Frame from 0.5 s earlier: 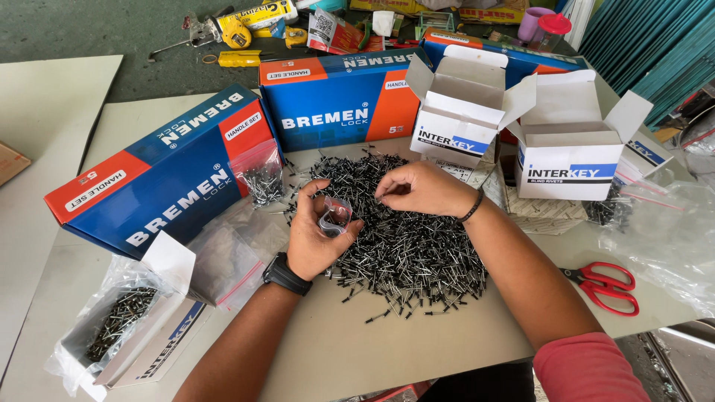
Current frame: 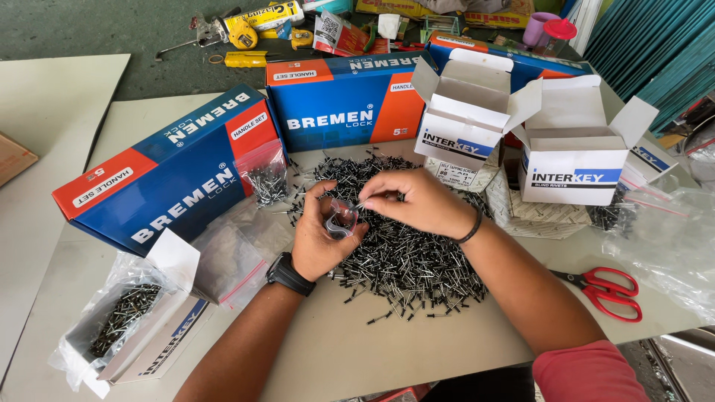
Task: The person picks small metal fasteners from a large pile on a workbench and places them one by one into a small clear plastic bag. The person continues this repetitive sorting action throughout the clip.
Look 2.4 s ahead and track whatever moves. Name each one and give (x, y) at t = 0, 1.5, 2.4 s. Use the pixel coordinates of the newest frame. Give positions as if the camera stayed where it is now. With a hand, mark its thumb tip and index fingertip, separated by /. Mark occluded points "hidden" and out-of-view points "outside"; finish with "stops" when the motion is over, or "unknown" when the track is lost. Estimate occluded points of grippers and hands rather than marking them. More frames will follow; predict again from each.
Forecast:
left hand: (368, 227)/(335, 184) (365, 224)/(325, 176) (367, 225)/(325, 173)
right hand: (367, 201)/(358, 198) (349, 203)/(338, 194) (382, 188)/(377, 188)

